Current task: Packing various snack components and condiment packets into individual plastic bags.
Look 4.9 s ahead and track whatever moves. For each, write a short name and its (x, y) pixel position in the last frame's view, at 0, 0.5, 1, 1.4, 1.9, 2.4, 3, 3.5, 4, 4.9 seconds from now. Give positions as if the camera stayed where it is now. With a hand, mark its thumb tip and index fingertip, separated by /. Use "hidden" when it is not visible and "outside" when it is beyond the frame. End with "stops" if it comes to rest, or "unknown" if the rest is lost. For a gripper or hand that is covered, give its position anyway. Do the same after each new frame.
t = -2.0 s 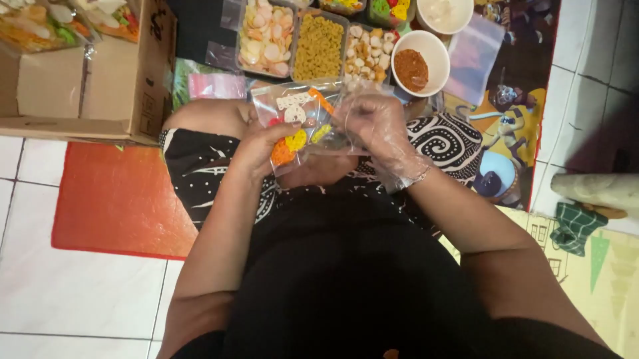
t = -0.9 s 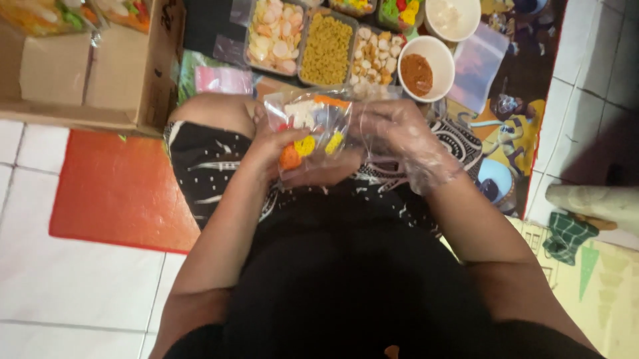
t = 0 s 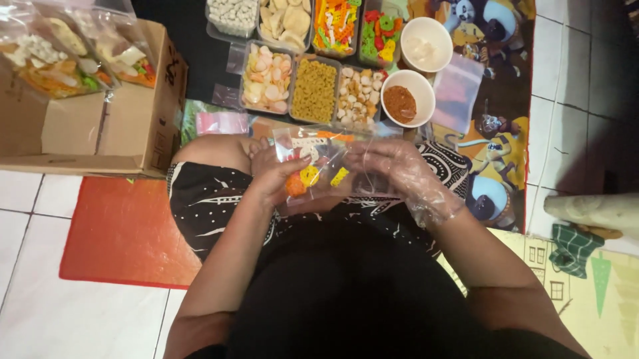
clear zip bag with colorful crackers: (329, 167) (343, 169) (342, 154) (339, 152) (343, 153) (343, 140) (348, 140) (342, 138) (340, 147) (337, 150)
orange lattice cracker stick: (334, 137) (344, 141) (334, 124) (319, 122) (309, 128) (296, 122) (303, 113) (294, 124) (298, 133) (298, 135)
yellow lattice cracker stick: (338, 177) (343, 179) (345, 166) (341, 168) (343, 170) (345, 163) (359, 160) (352, 134) (343, 132) (327, 129)
left hand: (304, 161)/(269, 141) (315, 156)/(311, 144) (306, 150)/(295, 136) (318, 149)/(315, 137) (310, 152)/(307, 139) (302, 145)/(311, 143) (305, 150)/(316, 128) (299, 154)/(306, 135) (304, 161)/(310, 143) (304, 161)/(301, 142)
right hand: (364, 159)/(356, 145) (370, 170)/(362, 149) (374, 157)/(359, 126) (364, 165)/(342, 126) (355, 166)/(337, 124) (402, 128)/(392, 138) (395, 167)/(356, 145) (398, 135)/(376, 129) (374, 141)/(354, 138) (364, 139)/(345, 136)

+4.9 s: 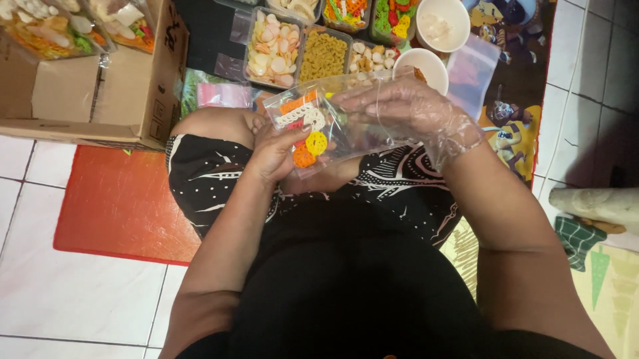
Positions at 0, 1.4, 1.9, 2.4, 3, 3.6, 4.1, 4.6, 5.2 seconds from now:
clear zip bag with colorful crackers: (339, 122) (342, 126) (330, 123) (311, 94) (308, 80) (317, 69) (323, 56) (316, 59) (318, 67)
orange lattice cracker stick: (299, 103) (298, 107) (285, 104) (259, 84) (260, 70) (271, 57) (275, 43) (270, 49) (269, 55)
yellow lattice cracker stick: (330, 96) (324, 106) (312, 110) (284, 98) (295, 87) (308, 74) (312, 61) (307, 67) (305, 73)
left hand: (303, 133)/(301, 113) (301, 135)/(295, 116) (292, 128)/(287, 115) (263, 111)/(268, 98) (266, 91)/(269, 84) (278, 78)/(280, 66) (281, 65)/(284, 54) (276, 71)/(278, 58) (275, 77)/(277, 63)
right hand: (369, 108)/(349, 104) (367, 120)/(340, 117) (388, 115)/(364, 111) (440, 22)/(427, 18) outside (366, 8)/outside outside outside outside

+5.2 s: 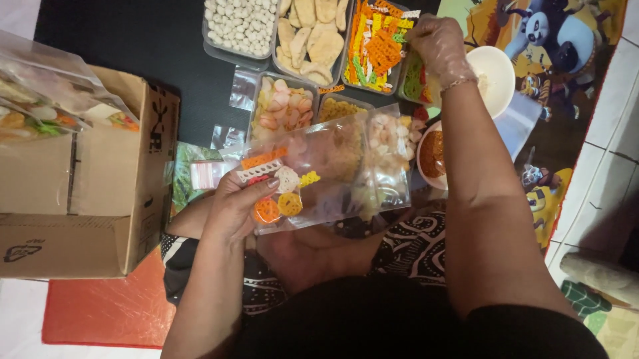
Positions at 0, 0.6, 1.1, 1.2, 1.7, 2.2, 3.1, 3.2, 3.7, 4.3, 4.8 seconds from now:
clear zip bag with colorful crackers: (324, 172) (328, 174) (329, 177) (329, 180) (340, 201) (337, 213) (333, 217) (331, 213) (332, 210) (329, 232) (310, 245)
green lattice cracker stick: hidden hidden (414, 50) (421, 65) (435, 177) (419, 194) (385, 208) (376, 205) (353, 199) (328, 238) (315, 242)
orange lattice cracker stick: (264, 159) (271, 159) (271, 162) (270, 165) (272, 177) (269, 189) (277, 197) (276, 195) (272, 193) (275, 212) (265, 219)
yellow lattice cracker stick: (309, 178) (314, 181) (313, 183) (315, 187) (317, 199) (314, 207) (320, 226) (319, 224) (315, 232) (307, 258) (295, 264)
left hand: (271, 187)/(273, 166) (277, 187)/(280, 170) (277, 190)/(282, 170) (277, 193)/(281, 171) (279, 208)/(278, 184) (279, 216)/(277, 198) (281, 212)/(278, 189) (279, 211)/(277, 188) (280, 209)/(276, 185) (276, 219)/(278, 217) (268, 239)/(264, 225)
right hand: (412, 38)/(410, 32) (404, 42)/(404, 25) (428, 55)/(426, 45) (436, 74)/(436, 65) (439, 194)/(445, 179) (421, 210)/(423, 203) (408, 218)/(393, 200) (399, 218)/(383, 200) (373, 206)/(372, 190) (379, 226)/(413, 216) (353, 250)/(394, 168)

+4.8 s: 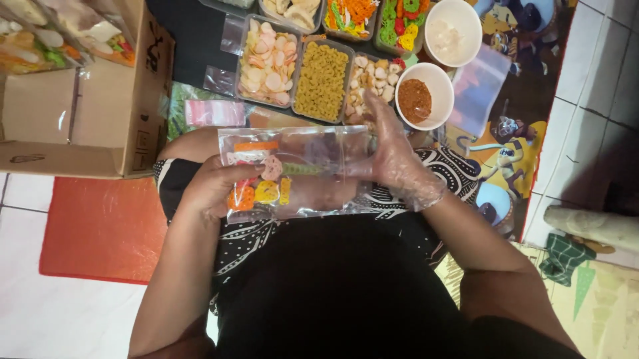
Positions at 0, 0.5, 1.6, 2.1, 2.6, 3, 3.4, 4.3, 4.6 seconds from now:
clear zip bag with colorful crackers: (298, 173) (299, 176) (303, 178) (308, 178) stops
green lattice cracker stick: (303, 170) (300, 164) (294, 165) (303, 165) (304, 162) stops
orange lattice cracker stick: (256, 147) (257, 150) (264, 146) (269, 149) stops
yellow lattice cracker stick: (285, 190) (286, 195) (285, 196) (291, 199) (292, 199) (294, 195) (295, 198) (300, 199) (300, 200)
left hand: (259, 171)/(255, 162) (260, 173)/(256, 165) (264, 172)/(265, 155) (264, 176)/(267, 157) stops
right hand: (337, 174)/(368, 87) (332, 180)/(336, 169) (327, 210)/(312, 201) (324, 220)/(323, 193) (310, 210)/(294, 179) (324, 211)/(319, 184) (320, 212)/(328, 199) (327, 210)/(314, 186) (321, 227)/(314, 207)

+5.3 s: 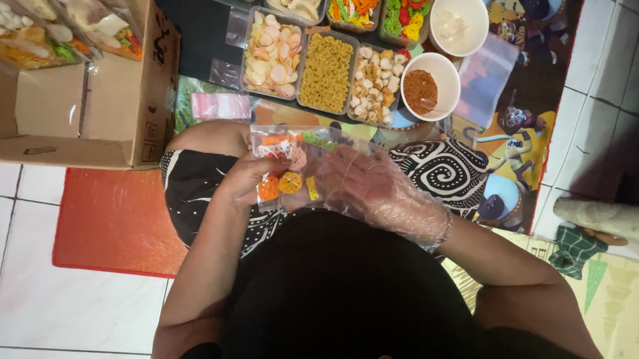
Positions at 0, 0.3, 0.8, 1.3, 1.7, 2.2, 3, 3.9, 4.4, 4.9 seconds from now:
clear zip bag with colorful crackers: (319, 170) (320, 170) (322, 171) (322, 172) (323, 171) (322, 173) (323, 169) (327, 168) (355, 163) (356, 160)
green lattice cracker stick: (319, 142) (321, 142) (321, 144) (323, 145) (324, 145) (323, 146) (320, 139) (323, 143) (348, 153) (345, 166)
orange lattice cracker stick: (282, 139) (282, 139) (282, 143) (281, 144) (284, 144) (282, 144) (277, 142) (282, 142) (306, 153) (309, 155)
yellow lattice cracker stick: (313, 188) (313, 189) (313, 190) (311, 191) (313, 193) (312, 194) (312, 193) (318, 194) (357, 187) (358, 189)
left hand: (281, 168)/(283, 147) (278, 171)/(281, 148) (283, 169)/(285, 146) (287, 166)/(289, 141) (285, 169)/(289, 144) (286, 166)/(290, 139) (284, 165)/(285, 136) (280, 170)/(281, 144) (295, 145)/(304, 122) (300, 172)/(309, 150)
right hand: (339, 200)/(325, 174) (337, 199)/(333, 186) (359, 158)/(326, 154) (331, 193)/(326, 188) (339, 194)/(335, 189) (331, 195)/(327, 170) (343, 194)/(354, 142) (354, 164)/(348, 145) (392, 143)/(378, 137) (390, 151)/(376, 145)

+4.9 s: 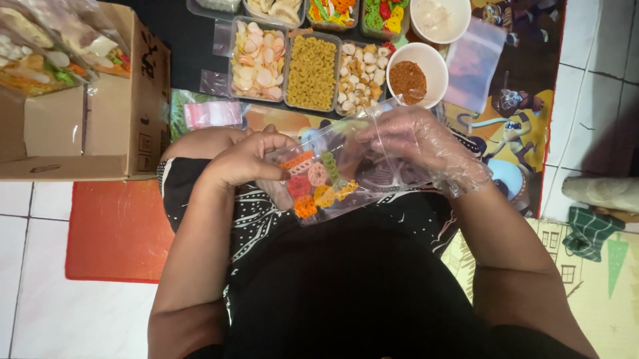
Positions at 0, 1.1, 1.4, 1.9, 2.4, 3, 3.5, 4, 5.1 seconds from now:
clear zip bag with colorful crackers: (341, 162) (352, 150) (356, 136) (355, 131) (340, 139) (347, 136) (331, 139) (324, 132) (300, 127)
green lattice cracker stick: (332, 169) (339, 159) (339, 147) (339, 144) (320, 150) hidden hidden hidden hidden
orange lattice cracker stick: (296, 161) (302, 158) (304, 147) (304, 128) (286, 127) hidden hidden hidden (247, 150)
yellow lattice cracker stick: (346, 189) (361, 180) (362, 170) (351, 168) (328, 170) hidden hidden hidden hidden
left hand: (292, 178)/(300, 156) (305, 163)/(308, 149) (296, 164)/(302, 140) (281, 139)/(288, 129) (303, 158)/(264, 87) (354, 177)/(311, 94) (364, 161)/(307, 96) (344, 175)/(294, 81) (334, 143)/(286, 83)
right hand: (367, 149)/(353, 145) (390, 125)/(366, 122) (384, 116)/(371, 104) (393, 117)/(386, 100) (364, 135)/(353, 115) (343, 154)/(325, 128) (343, 147)/(330, 141) (341, 134)/(333, 143) (305, 123)/(299, 130)

